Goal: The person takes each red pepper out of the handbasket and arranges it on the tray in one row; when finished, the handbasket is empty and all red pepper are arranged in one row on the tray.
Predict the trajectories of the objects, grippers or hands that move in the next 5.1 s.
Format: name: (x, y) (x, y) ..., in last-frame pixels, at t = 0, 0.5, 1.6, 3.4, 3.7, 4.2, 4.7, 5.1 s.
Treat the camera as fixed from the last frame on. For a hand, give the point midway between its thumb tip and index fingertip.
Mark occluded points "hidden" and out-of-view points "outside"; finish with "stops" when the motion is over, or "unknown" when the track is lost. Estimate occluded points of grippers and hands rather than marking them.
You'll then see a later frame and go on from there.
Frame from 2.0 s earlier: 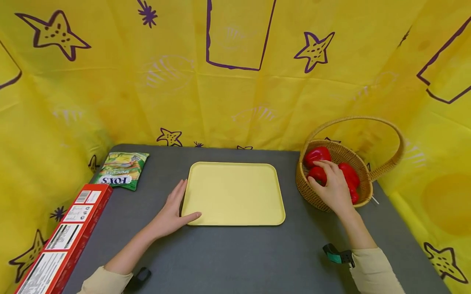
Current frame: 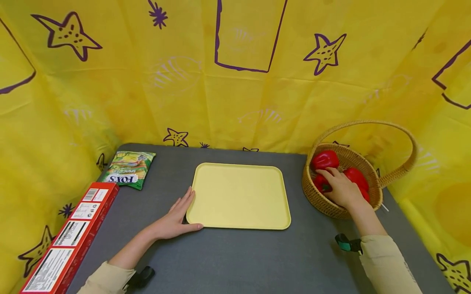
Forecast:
red bell pepper: (322, 182) (324, 182) (326, 173) (281, 180) (273, 183) (262, 186) (251, 187) (242, 188)
right hand: (318, 184) (320, 181) (327, 170) (283, 177) (275, 179) (263, 183) (251, 184) (242, 184)

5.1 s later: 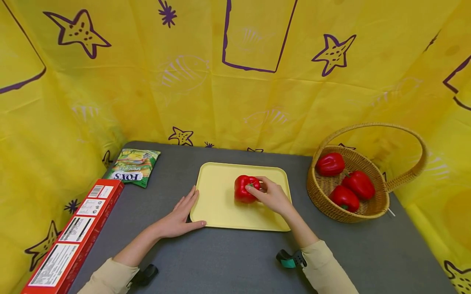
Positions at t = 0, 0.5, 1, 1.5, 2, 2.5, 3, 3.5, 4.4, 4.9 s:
red bell pepper: (247, 189) (237, 189) (226, 187) (219, 186) (213, 185) (209, 185) (209, 185) (213, 185) (208, 183) (207, 184)
right hand: (247, 185) (235, 184) (226, 182) (219, 181) (212, 180) (208, 180) (207, 181) (210, 183) (204, 182) (203, 182)

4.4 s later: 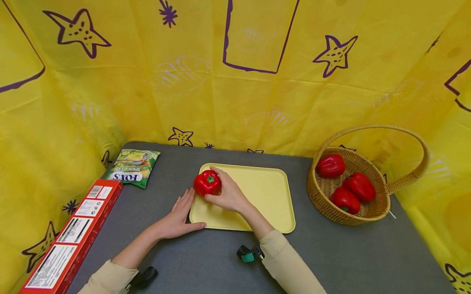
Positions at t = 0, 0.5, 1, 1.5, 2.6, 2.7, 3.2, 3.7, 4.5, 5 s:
right hand: (204, 183) (203, 183) (202, 188) (203, 188) (223, 184) (228, 183) (246, 183) (265, 180) (312, 176) (335, 185)

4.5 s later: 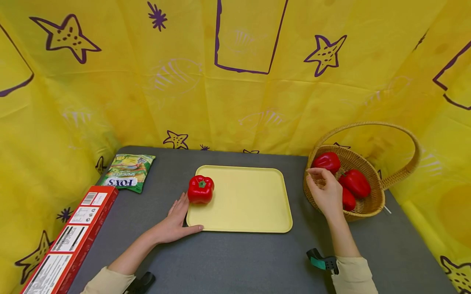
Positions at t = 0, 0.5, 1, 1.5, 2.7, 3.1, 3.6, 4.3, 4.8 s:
red bell pepper: (347, 200) (347, 200) (338, 193) (333, 188) (332, 186) (333, 184) (332, 182) (331, 176) (327, 169)
right hand: (307, 175) (330, 183) (334, 193) (330, 190) (333, 186) (334, 184) (333, 181) (335, 173) (330, 169)

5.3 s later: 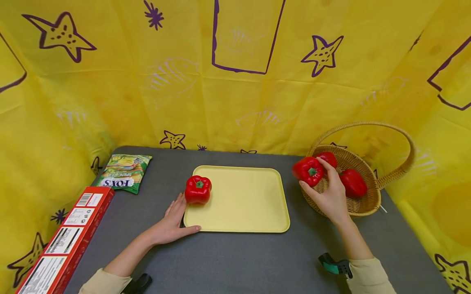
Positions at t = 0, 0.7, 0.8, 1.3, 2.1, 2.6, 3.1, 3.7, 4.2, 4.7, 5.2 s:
red bell pepper: (309, 171) (280, 182) (277, 184) (264, 189) (248, 192) (238, 193) (230, 192) (224, 193) stops
right hand: (309, 172) (281, 182) (278, 183) (263, 189) (245, 191) (235, 193) (227, 192) (222, 191) stops

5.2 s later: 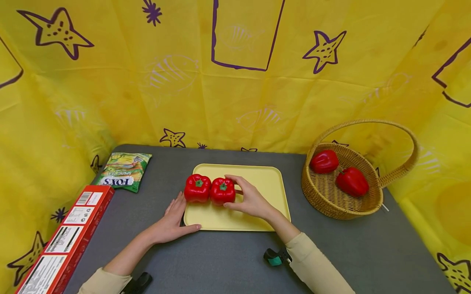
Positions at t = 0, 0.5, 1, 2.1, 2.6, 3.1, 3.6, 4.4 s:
right hand: (221, 191) (222, 191) (235, 186) (301, 163) (324, 163) (333, 156) (328, 160) (323, 161)

